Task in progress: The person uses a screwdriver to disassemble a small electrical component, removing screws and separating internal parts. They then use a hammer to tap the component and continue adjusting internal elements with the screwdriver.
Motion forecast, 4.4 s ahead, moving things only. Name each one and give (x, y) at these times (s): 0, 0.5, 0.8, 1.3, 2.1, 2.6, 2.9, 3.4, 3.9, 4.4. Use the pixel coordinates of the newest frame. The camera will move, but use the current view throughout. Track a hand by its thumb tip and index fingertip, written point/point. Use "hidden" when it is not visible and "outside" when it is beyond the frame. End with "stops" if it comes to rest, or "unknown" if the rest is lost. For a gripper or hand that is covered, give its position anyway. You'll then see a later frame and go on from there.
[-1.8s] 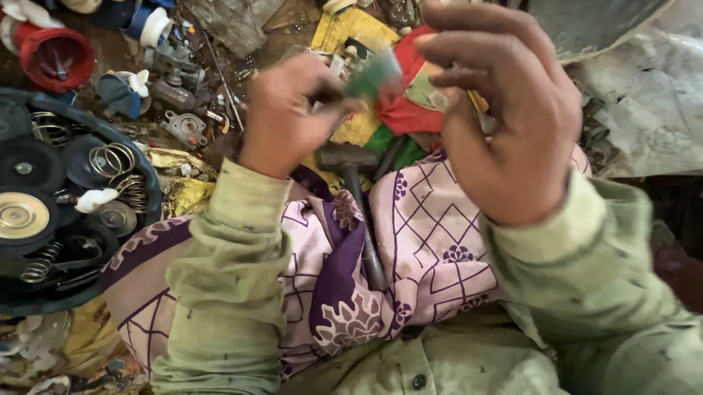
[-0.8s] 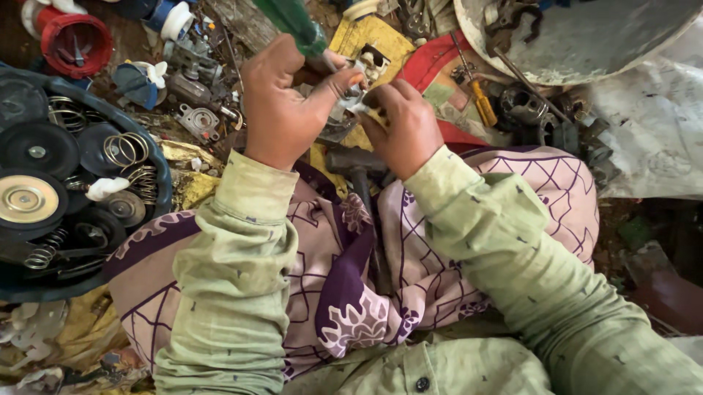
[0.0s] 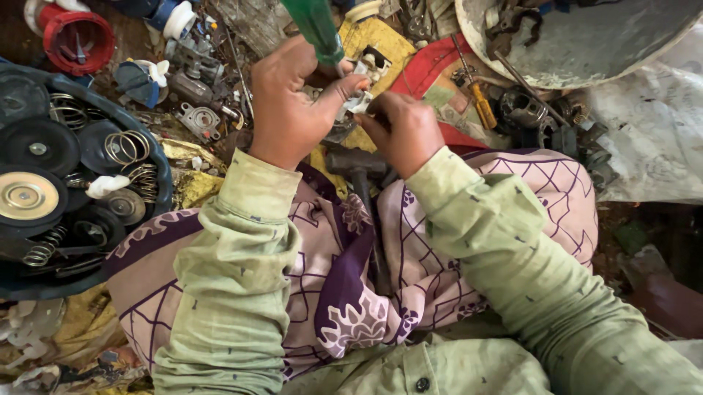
green-handled screwdriver: (331, 54) (335, 53) (415, 157) (470, 143) (457, 143) (457, 144) (461, 139) stops
left hand: (365, 73)/(339, 68) (372, 92)/(348, 79) (393, 151)/(383, 143) (381, 129)/(371, 49) (363, 122)/(362, 54) (362, 122)/(363, 56) (363, 123)/(363, 56) stops
right hand: (364, 122)/(373, 111) (384, 96)/(388, 85) (473, 130)/(461, 109) (482, 159)/(480, 127) (469, 150)/(466, 128) (469, 162)/(465, 127) (474, 156)/(474, 124) stops

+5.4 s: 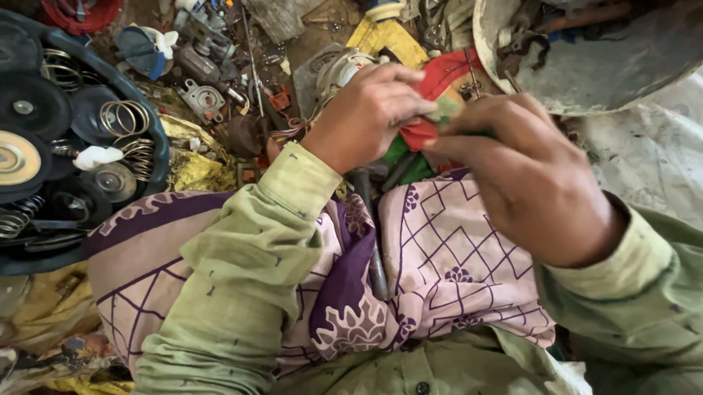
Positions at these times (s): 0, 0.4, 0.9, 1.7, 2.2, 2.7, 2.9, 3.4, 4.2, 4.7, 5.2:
green-handled screwdriver: (448, 124) (451, 110) (441, 107) (429, 110) (313, 10) (325, 9) (324, 10) (325, 11) (322, 2) (438, 134) (488, 95)
small electric motor with wires: (345, 75) (345, 75) (345, 75) (345, 75) (345, 75) (345, 75) (345, 75) (345, 75) (345, 75) (366, 69) (357, 85)
left hand: (413, 121)/(426, 105) (412, 117)/(423, 95) (420, 116)/(431, 94) (418, 114)/(408, 100) (337, 9)/(338, 6) (350, 16)/(348, 8) (350, 17)/(348, 11) (351, 17)/(348, 9) (349, 26)/(357, 12) (398, 109)/(390, 61) (360, 129)/(360, 31)
right hand: (472, 151)/(452, 134) (483, 142)/(458, 128) (448, 141)/(461, 102) (453, 128)/(459, 94) (394, 90)/(407, 79) (386, 104)/(391, 95) (391, 108)/(387, 100) (391, 108)/(392, 97) (418, 124)/(412, 114) (439, 155)/(425, 133) (484, 106)/(476, 89)

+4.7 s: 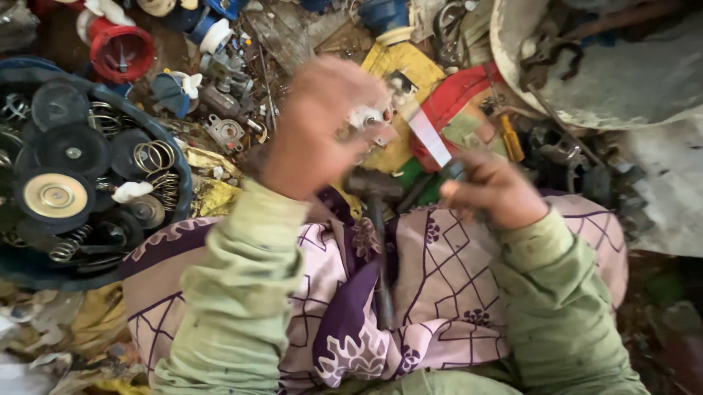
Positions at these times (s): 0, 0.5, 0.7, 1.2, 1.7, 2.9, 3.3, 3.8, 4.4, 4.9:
green-handled screwdriver: (448, 165) (502, 122) (499, 130) (478, 132) (472, 129) (461, 133) (459, 134) (459, 132) (515, 177) (469, 190)
small electric motor with wires: (362, 110) (362, 118) (363, 120) (365, 121) (373, 117) (373, 117) (373, 117) (373, 117) (375, 115) (379, 114)
short metal shaft with white star-shaped coupler: hidden hidden hidden hidden (332, 123) (335, 79) (344, 74) (343, 86) hidden hidden
left hand: (393, 149)/(382, 104) (368, 160)/(363, 68) (363, 162)/(367, 70) (332, 149)/(359, 70) (319, 128)/(321, 111) (341, 91)/(325, 61) (343, 92)/(325, 58) (358, 109)/(358, 74) (387, 103)/(364, 68) (392, 104)/(366, 75)
right hand: (448, 187)/(435, 163) (497, 135)/(489, 116) (493, 140)/(485, 121) (470, 157)/(467, 121) (466, 155)/(465, 119) (454, 157)/(452, 124) (453, 159)/(451, 124) (452, 160)/(451, 123) (523, 200)/(532, 165) (482, 206)/(486, 179)

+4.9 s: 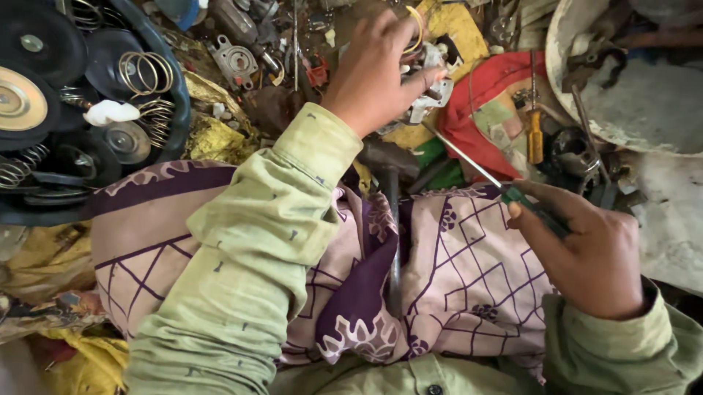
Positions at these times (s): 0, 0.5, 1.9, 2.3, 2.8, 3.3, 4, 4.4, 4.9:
green-handled screwdriver: (505, 190) (516, 179) (518, 162) (515, 163) (520, 148) (519, 142) (506, 145) (497, 146) (507, 142)
left hand: (437, 75)/(416, 34) (440, 73)/(413, 27) (442, 74)/(415, 26) (443, 73)/(413, 23) (442, 70)/(419, 25) (448, 65)/(425, 26) (453, 66)/(429, 29) stops
right hand: (517, 210)/(526, 181) (526, 195)/(536, 166) (531, 182)/(537, 154) (528, 182)/(533, 154) (532, 170)/(533, 134) (530, 167)/(525, 130) (516, 170)/(524, 149) (542, 181)/(509, 135) (514, 171)/(526, 141)

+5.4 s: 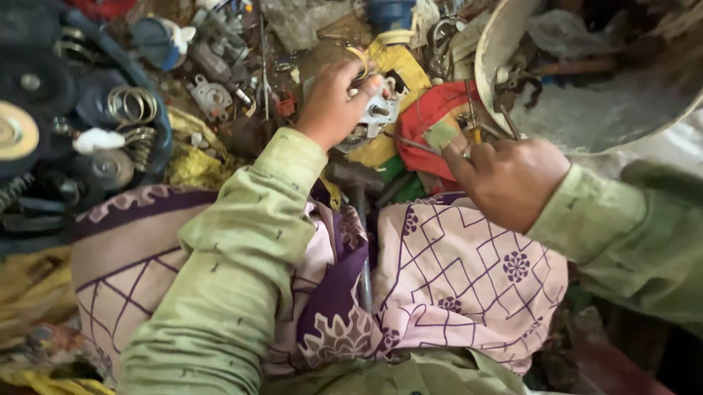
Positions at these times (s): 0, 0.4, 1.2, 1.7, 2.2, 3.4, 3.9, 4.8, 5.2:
green-handled screwdriver: (448, 155) (485, 156) (478, 95) (471, 93) (470, 92) (469, 98) (473, 96) (479, 91) (464, 69)
small electric motor with wires: (369, 106) (364, 105) (370, 99) (370, 101) (372, 100) (375, 101) (376, 100) (377, 97) (377, 87)
short metal shaft with white star-shaped coupler: hidden (340, 91) (349, 86) (350, 86) (351, 86) (366, 85) (366, 84) (370, 82) (367, 67)
left hand: (381, 79)/(370, 65) (368, 75)/(366, 69) (375, 69)/(372, 67) (377, 69)/(374, 66) (379, 69)/(373, 68) (385, 72)/(380, 70) (382, 67)/(378, 69) (385, 63)/(379, 65) (385, 50)/(380, 53)
right hand: (469, 177)/(454, 147) (490, 177)/(485, 149) (494, 117)/(483, 88) (496, 115)/(479, 90) (494, 116)/(479, 90) (468, 112)/(505, 117) (478, 119)/(509, 102) (468, 107)/(500, 98) (487, 83)/(498, 73)

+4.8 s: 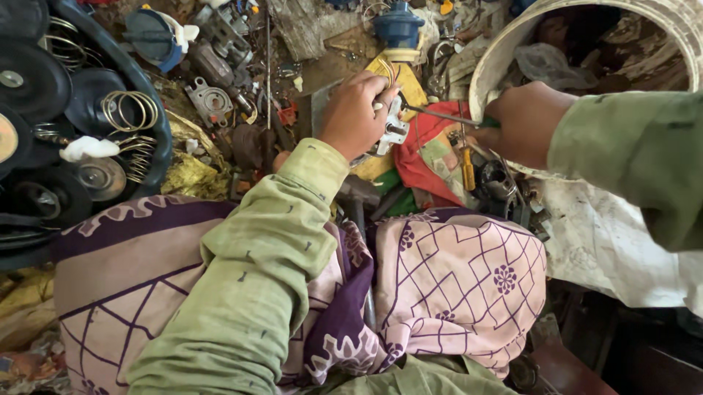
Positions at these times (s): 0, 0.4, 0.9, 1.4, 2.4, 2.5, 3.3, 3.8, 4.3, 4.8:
green-handled screwdriver: (481, 124) (475, 106) (489, 129) (435, 140) (431, 140) (431, 139) (430, 139) (426, 143) (425, 145) (420, 143)
short metal shaft with white star-shaped coupler: (378, 105) (376, 91) (364, 82) hidden hidden hidden hidden hidden hidden hidden
long thin metal rod tool: (268, 72) (268, 72) (268, 72) (268, 72) (268, 72) (268, 72) (268, 72) (268, 72) (261, 55) (284, 96)
left hand: (395, 89)/(387, 89) (397, 78)/(390, 78) (396, 68)/(388, 72) (363, 50)/(365, 59) (380, 38)/(383, 42) (389, 42)/(394, 47) (418, 198)/(410, 199) (279, 77)/(265, 71) (264, 59)/(265, 54) (275, 133)/(278, 119)
right hand: (472, 138)/(499, 131) (497, 123)/(504, 113) (490, 146)/(500, 124) (426, 149)/(429, 140) (419, 146)/(420, 137) (420, 147)/(421, 138) (418, 146)/(420, 138) (415, 150)/(415, 140) stops

